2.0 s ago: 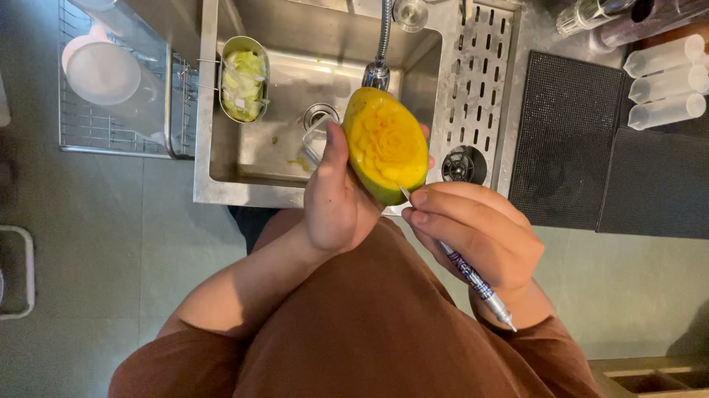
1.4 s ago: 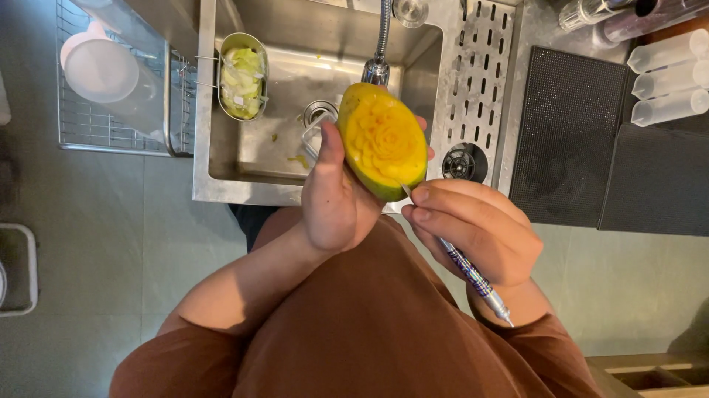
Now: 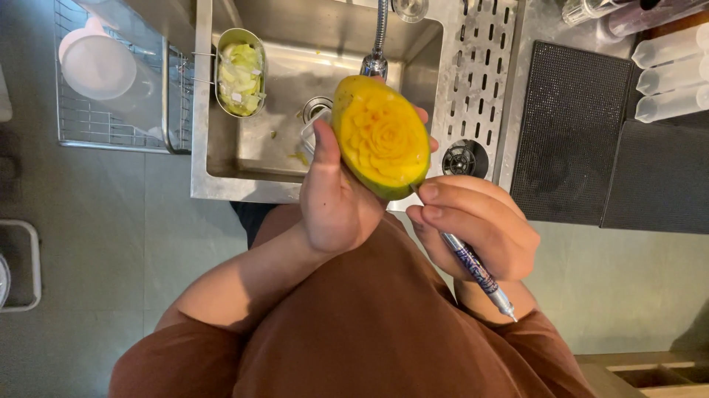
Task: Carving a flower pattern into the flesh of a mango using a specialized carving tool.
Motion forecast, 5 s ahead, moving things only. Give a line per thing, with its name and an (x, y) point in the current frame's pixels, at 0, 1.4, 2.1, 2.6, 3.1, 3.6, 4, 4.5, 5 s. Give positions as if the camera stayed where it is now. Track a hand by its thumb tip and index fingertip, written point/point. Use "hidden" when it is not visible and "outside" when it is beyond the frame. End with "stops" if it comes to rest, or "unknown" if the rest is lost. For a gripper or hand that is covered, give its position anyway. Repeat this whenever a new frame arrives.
carved mango: (381, 136) (381, 147) (373, 148) (368, 145) (369, 136) (371, 129) (379, 127) (366, 120) (367, 119)
pen-style carving knife with iridescent handle: (468, 258) (505, 225) (491, 211) (487, 205) (485, 200) (486, 209) (482, 223) (469, 236) (458, 236)
left hand: (309, 122)/(385, 95) (312, 140)/(375, 100) (303, 153)/(362, 100) (299, 153)/(356, 107) (299, 139)/(356, 90) (302, 127)/(365, 86) (309, 116)/(390, 100) (299, 98)/(386, 92) (301, 98)/(377, 90)
right hand: (412, 201)/(434, 209) (455, 207)/(457, 196) (453, 189)/(449, 191) (446, 185)/(444, 182) (438, 179)/(438, 175) (431, 184)/(429, 184) (423, 185)/(434, 182) (405, 202)/(431, 191) (391, 190)/(414, 184)

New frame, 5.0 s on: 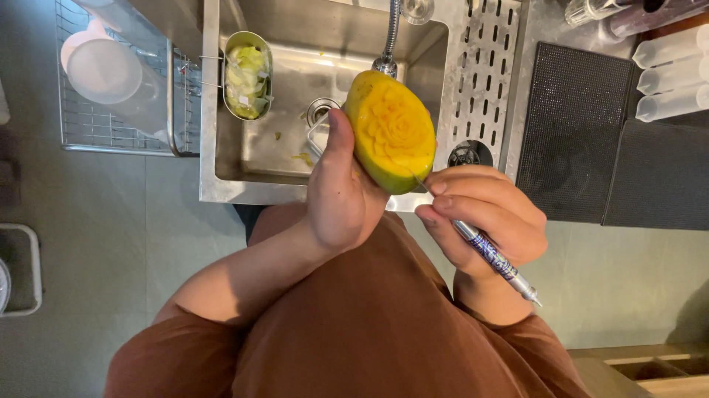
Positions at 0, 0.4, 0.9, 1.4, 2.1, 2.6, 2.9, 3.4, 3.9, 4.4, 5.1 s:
pen-style carving knife with iridescent handle: (483, 247) (488, 241) (487, 238) (484, 236) (476, 236) (468, 239) (462, 241) (465, 245) stops
right hand: (416, 202)/(440, 197) (425, 192)/(449, 189) (423, 196)/(448, 196) (422, 194)/(445, 194) (415, 193)/(439, 193) (410, 189)/(435, 191) (404, 189)/(428, 186) (407, 190)/(428, 192) (410, 189)/(437, 192) stops

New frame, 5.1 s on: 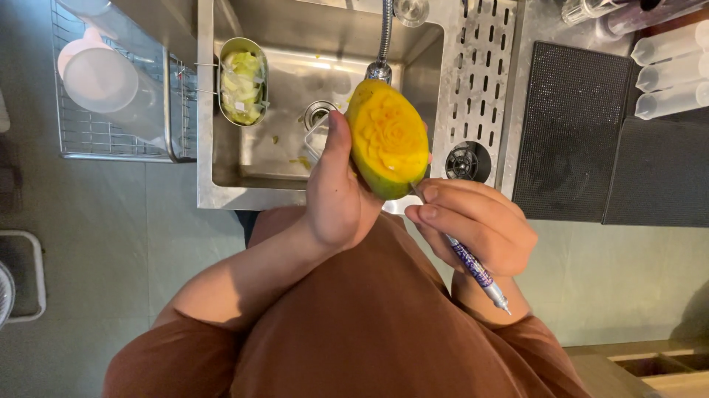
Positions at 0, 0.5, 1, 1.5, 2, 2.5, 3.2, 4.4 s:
carved mango: (388, 138) (389, 139) (388, 139) (387, 141) (396, 145) stops
pen-style carving knife with iridescent handle: (463, 254) (460, 249) (461, 254) (495, 238) (511, 241) (509, 240) (515, 229) (508, 229)
left hand: (328, 114)/(397, 109) (330, 115)/(399, 108) (330, 115)/(399, 110) (326, 118)/(400, 108) (341, 112)/(417, 115) (349, 113)/(410, 113) stops
right hand: (404, 202)/(431, 206) (405, 199)/(432, 203) (412, 203)/(435, 209) (436, 212)/(453, 200) (442, 216)/(466, 204) (429, 208)/(456, 196) (432, 202)/(456, 191) (424, 209)/(447, 196)

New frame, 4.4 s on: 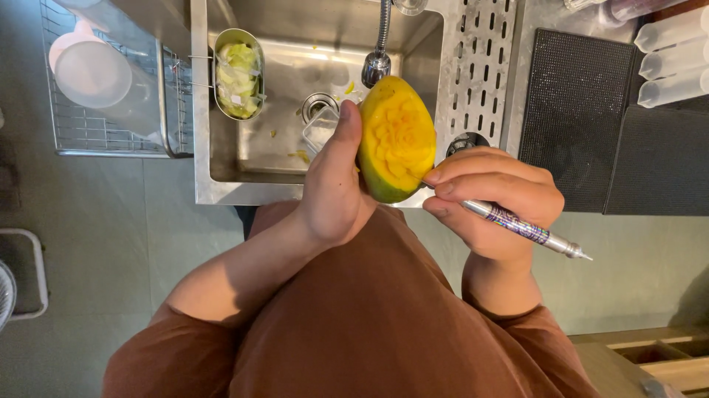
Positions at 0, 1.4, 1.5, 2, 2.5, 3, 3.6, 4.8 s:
carved mango: (395, 138) (395, 136) (394, 137) (391, 136) (381, 127) (354, 104) (388, 126) (413, 154)
pen-style carving knife with iridescent handle: (507, 220) (502, 212) (502, 211) (502, 209) (501, 220) (477, 207) (458, 265) (476, 286)
left hand: (343, 106)/(407, 106) (337, 104)/(401, 112) (337, 106)/(404, 107) (333, 106)/(403, 107) (325, 108)/(385, 98) (304, 104)/(334, 63) (331, 110)/(400, 91) (351, 139)/(432, 127)
right hand: (422, 200)/(446, 188) (424, 199)/(447, 184) (420, 197)/(445, 183) (428, 200)/(449, 187) (430, 210)/(446, 197) (445, 201)/(438, 190) (406, 212)/(436, 216) (422, 232)/(446, 228)

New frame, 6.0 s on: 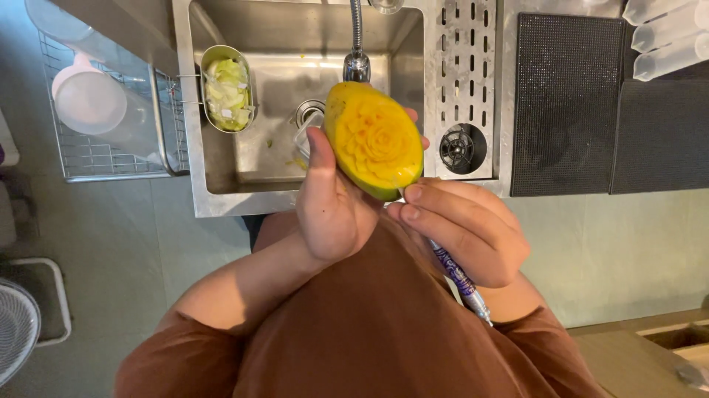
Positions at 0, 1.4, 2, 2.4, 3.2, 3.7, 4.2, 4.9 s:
carved mango: (373, 140) (360, 137) (361, 141) (357, 142) (346, 132) (347, 130) (355, 121) (361, 120)
pen-style carving knife with iridescent handle: (448, 262) (459, 250) (477, 236) (467, 229) (466, 222) (451, 225) (476, 197) (481, 177)
left hand: (301, 128)/(380, 100) (286, 128)/(366, 103) (285, 138)/(354, 95) (284, 145)/(348, 94) (273, 135)/(335, 93) (282, 136)/(332, 89) (287, 111)/(363, 91) (293, 120)/(348, 77)
right hand: (391, 205)/(409, 203) (391, 202)/(416, 202) (417, 214)/(437, 195) (409, 207)/(429, 194) (425, 213)/(435, 197) (390, 208)/(414, 194) (435, 179)/(443, 167) (446, 162)/(445, 152)

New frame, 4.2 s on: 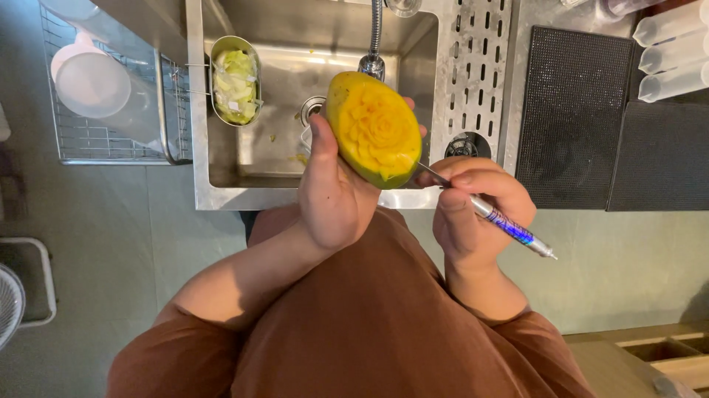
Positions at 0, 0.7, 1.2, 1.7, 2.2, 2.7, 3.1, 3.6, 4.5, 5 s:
carved mango: (373, 129) (380, 130) (379, 131) (381, 130) (380, 125) (376, 110) (374, 112) stops
pen-style carving knife with iridescent handle: (493, 216) (499, 196) (491, 192) (491, 189) (491, 182) (484, 167) (478, 169) (478, 174) (477, 196) (457, 215)
left hand: (307, 115)/(384, 99) (313, 126)/(370, 84) (313, 130)/(368, 86) (313, 129)/(369, 84) (315, 122)/(371, 83) (312, 100)/(391, 81) (310, 105)/(373, 73) (309, 106)/(371, 75) (310, 101)/(378, 77) (308, 106)/(381, 84)
right hand: (452, 195)/(460, 182) (465, 178)/(462, 167) (460, 169)/(452, 173) (454, 168)/(449, 171) (451, 161)/(446, 167) (446, 146)/(448, 143) (441, 146)/(445, 148) (440, 150)/(446, 153) (442, 172)/(457, 167) (407, 176)/(432, 173)

